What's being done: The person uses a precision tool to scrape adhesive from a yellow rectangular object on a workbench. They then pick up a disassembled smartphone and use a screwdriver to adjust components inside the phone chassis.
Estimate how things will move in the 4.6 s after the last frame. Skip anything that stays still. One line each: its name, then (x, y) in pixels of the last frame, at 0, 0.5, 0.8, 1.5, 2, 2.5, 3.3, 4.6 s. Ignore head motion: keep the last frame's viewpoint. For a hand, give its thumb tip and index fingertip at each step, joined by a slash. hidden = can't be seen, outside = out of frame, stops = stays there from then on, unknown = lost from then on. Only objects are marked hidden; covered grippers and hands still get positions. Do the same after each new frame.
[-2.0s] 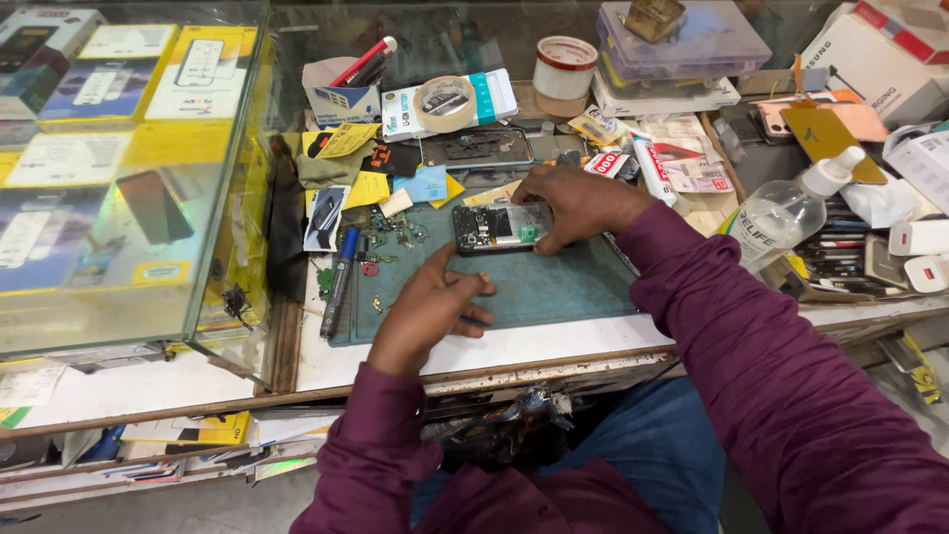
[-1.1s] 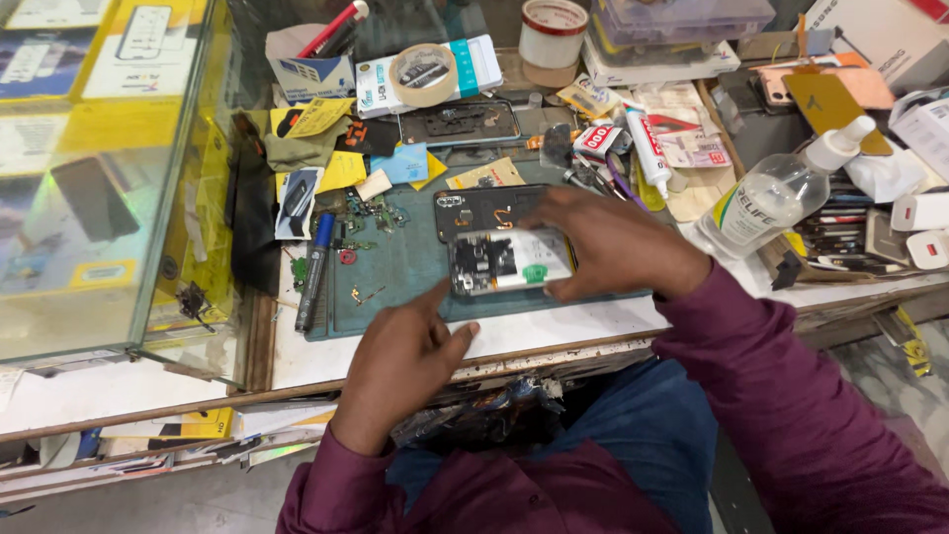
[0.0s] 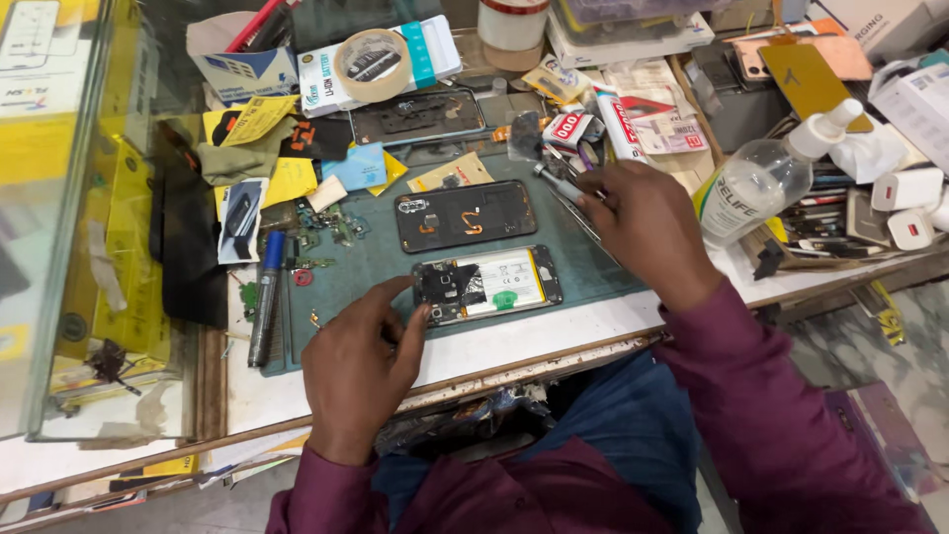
silver precision screwdriver: (568, 190) (578, 171) (563, 159) (544, 183) (553, 181) (538, 197) (552, 173) (594, 230)
right hand: (584, 203)/(584, 185) (583, 183)/(593, 165) (550, 180)/(573, 128) (541, 207)/(551, 132) (553, 199)/(569, 124) (539, 208)/(560, 131) (545, 200)/(563, 122) (593, 242)/(616, 162)

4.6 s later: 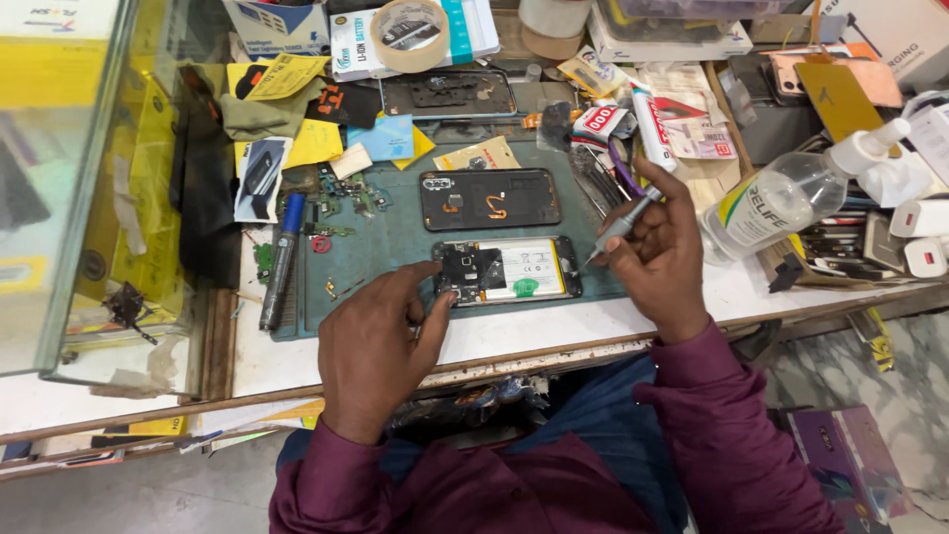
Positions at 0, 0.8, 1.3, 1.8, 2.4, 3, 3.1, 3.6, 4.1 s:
silver precision screwdriver: (620, 227) (591, 232) (523, 230) (517, 234) (517, 231) (516, 230) (516, 231) (515, 229) (550, 209)
right hand: (610, 241)/(643, 162) (574, 244)/(612, 167) (513, 245)/(524, 163) (505, 253)/(505, 176) (504, 245)/(507, 174) (504, 248)/(504, 175) (503, 248)/(503, 176) (501, 247)/(502, 173) (539, 226)/(552, 145)

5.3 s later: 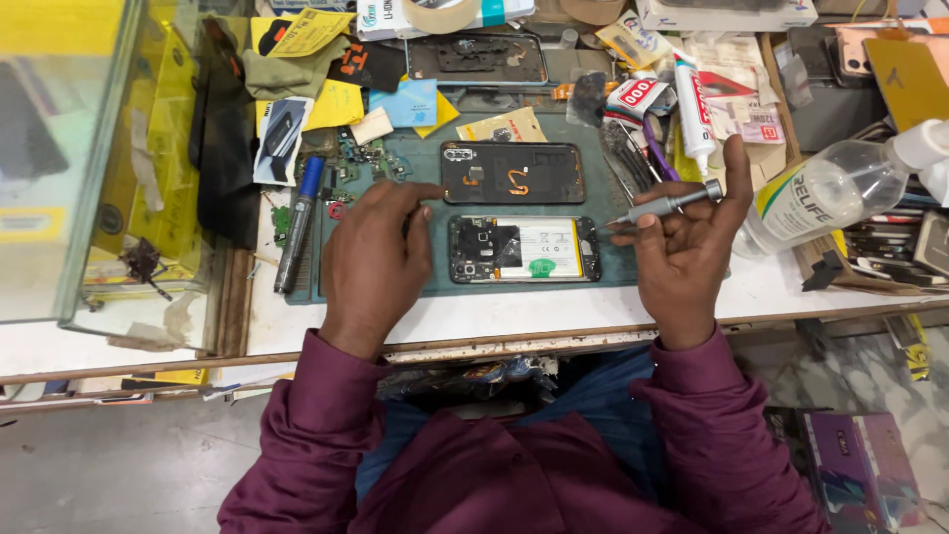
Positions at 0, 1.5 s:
silver precision screwdriver: (661, 208) (643, 221)
left hand: (423, 214)/(436, 197) (440, 234)/(441, 222)
right hand: (643, 212)/(734, 157) (618, 232)/(640, 204)

